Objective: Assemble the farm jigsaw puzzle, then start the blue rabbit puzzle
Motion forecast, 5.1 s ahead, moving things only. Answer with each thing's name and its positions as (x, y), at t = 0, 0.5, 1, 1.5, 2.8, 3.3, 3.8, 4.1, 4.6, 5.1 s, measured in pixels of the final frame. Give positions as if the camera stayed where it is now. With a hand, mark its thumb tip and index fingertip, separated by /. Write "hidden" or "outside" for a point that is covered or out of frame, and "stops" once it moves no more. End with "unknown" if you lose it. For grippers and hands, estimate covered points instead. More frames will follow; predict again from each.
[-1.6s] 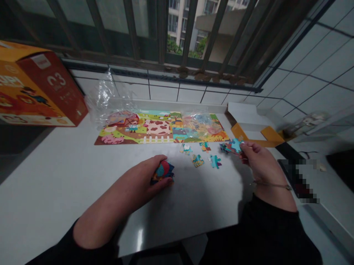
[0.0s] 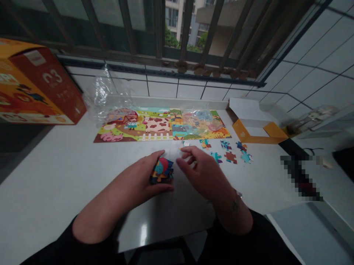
stack of puzzle pieces: (163, 171) (162, 168) (162, 171) (162, 174) (140, 175) (140, 175) (140, 175) (151, 173) (163, 177) (169, 188)
red and teal puzzle piece: (161, 166) (163, 162) (182, 149) (173, 155) (174, 156) (247, 155) (248, 174) stops
left hand: (167, 182)/(164, 154) (164, 180)/(161, 152) (166, 179)/(165, 162) (158, 161)/(154, 167) (88, 160)/(94, 160) unknown
right hand: (189, 154)/(190, 149) (161, 163)/(167, 162) (182, 148)/(184, 149) (173, 155)/(177, 158) (175, 155)/(179, 159) (248, 152)/(249, 161) (246, 165)/(250, 169) (170, 173)/(167, 159) (182, 199)/(165, 181) (204, 208)/(206, 185)

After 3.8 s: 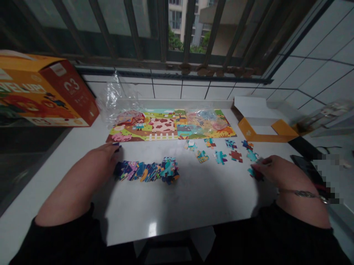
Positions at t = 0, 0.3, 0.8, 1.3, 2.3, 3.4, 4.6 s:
stack of puzzle pieces: (149, 172) (159, 170) (170, 174) (176, 184) (173, 185) (178, 183) (171, 175)
red and teal puzzle piece: (256, 172) (269, 182) stops
right hand: (253, 163)/(258, 167) (177, 169)/(173, 156) (188, 194)/(172, 177) (210, 204)/(212, 182) (196, 213)/(198, 185) (214, 204)/(214, 181) (179, 233)/(171, 208)

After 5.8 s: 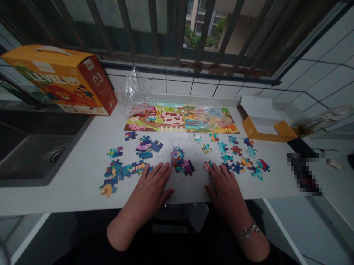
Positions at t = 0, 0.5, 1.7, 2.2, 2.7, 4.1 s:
stack of puzzle pieces: (180, 161) (180, 160) (180, 154) (181, 158) hidden hidden
left hand: (170, 187)/(173, 169) (174, 190)/(181, 175) (171, 166)/(179, 152) (178, 169)/(182, 156) (173, 177)/(175, 164) (141, 162)/(140, 150)
right hand: (207, 184)/(206, 167) (196, 192)/(191, 175) (178, 175)/(173, 162) (191, 182)/(183, 173) (197, 175)/(194, 166) (153, 161)/(156, 149)

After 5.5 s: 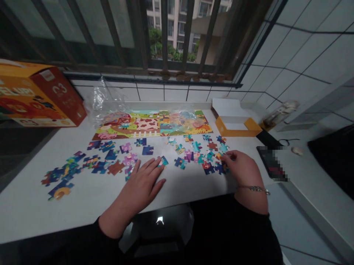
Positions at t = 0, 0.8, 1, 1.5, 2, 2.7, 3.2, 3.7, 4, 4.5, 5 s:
light blue puzzle piece: (223, 148) (223, 148) (223, 148) (225, 148) (197, 141) (160, 169) (163, 174) stops
blue rabbit face puzzle piece: hidden hidden hidden hidden hidden hidden hidden hidden hidden (213, 157) (179, 157)
left hand: (162, 179)/(164, 168) (153, 178)/(146, 185) (160, 179)/(148, 190) (154, 169)/(155, 169) (157, 170)/(159, 164) (159, 177)/(161, 162) (160, 180)/(165, 172) (158, 178)/(165, 169) (155, 173)/(164, 170) (155, 174)/(163, 171) (161, 178)/(162, 158)
right hand: (226, 156)/(227, 157) (240, 156)/(241, 152) (229, 151)/(232, 148) (225, 152)/(231, 146) (200, 145)/(204, 139) (186, 150)/(183, 151) (227, 154)/(227, 153) (211, 158)/(211, 150) (209, 159)/(210, 151) (211, 158)/(214, 154) (181, 157)/(183, 151)

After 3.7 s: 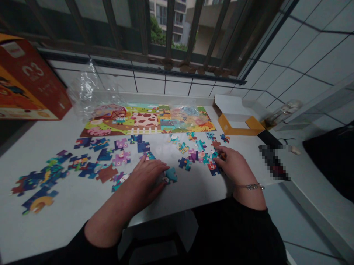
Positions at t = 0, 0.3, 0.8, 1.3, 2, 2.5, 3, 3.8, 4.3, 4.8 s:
light blue puzzle piece: (170, 174) (170, 174) (170, 175) (169, 175) (162, 174) (158, 174) (159, 174) (160, 176) (162, 174) (157, 172)
blue rabbit face puzzle piece: hidden hidden (217, 157) (183, 159) (160, 171) (165, 175) (170, 177) (165, 178) (164, 174) (162, 168)
left hand: (161, 181)/(168, 171) (158, 176)/(167, 172) (157, 176)/(166, 173) (165, 181)/(167, 159) (154, 177)/(163, 162) (158, 183)/(162, 168) (156, 186)/(159, 164) (159, 185)/(162, 174) (159, 185)/(164, 179) (156, 179)/(160, 173)
right hand: (216, 158)/(215, 150) (214, 159)/(214, 150) (216, 158)/(218, 154) (189, 158)/(190, 151) (166, 170)/(170, 174) (172, 180)/(169, 170) (178, 180)/(170, 175) (173, 180)/(166, 179) (174, 173)/(170, 176) (219, 150)/(218, 150)

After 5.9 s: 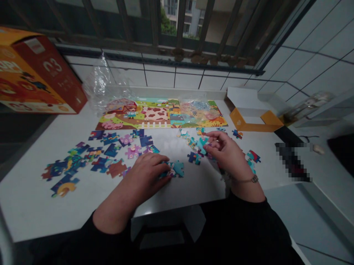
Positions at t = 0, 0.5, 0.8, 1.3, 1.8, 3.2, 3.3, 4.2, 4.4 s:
blue rabbit face puzzle piece: (177, 169) (178, 169) (178, 169) (176, 169) (175, 170) (169, 157) (171, 156) (174, 154) (174, 154)
turquoise puzzle piece: (203, 144) (187, 166) (187, 166) (185, 169) (187, 169) hidden hidden hidden hidden
white and teal puzzle piece: (184, 132) (184, 132) (184, 132) (184, 132) (184, 132) (182, 156) hidden hidden hidden
left hand: (168, 175)/(169, 173) (167, 175)/(166, 175) (168, 176)/(167, 176) (168, 175)/(168, 176) (158, 165)/(158, 165) (160, 163)/(162, 162) (161, 163)/(162, 162) (166, 171)/(177, 165) (168, 172)/(179, 165)
right hand: (203, 147)/(205, 138) (189, 167)/(185, 161) (192, 166)/(186, 164) (186, 170)/(183, 168) (196, 158)/(191, 157) (186, 154)/(182, 149) (185, 161)/(181, 155) (187, 174)/(182, 174) (187, 171)/(179, 168)

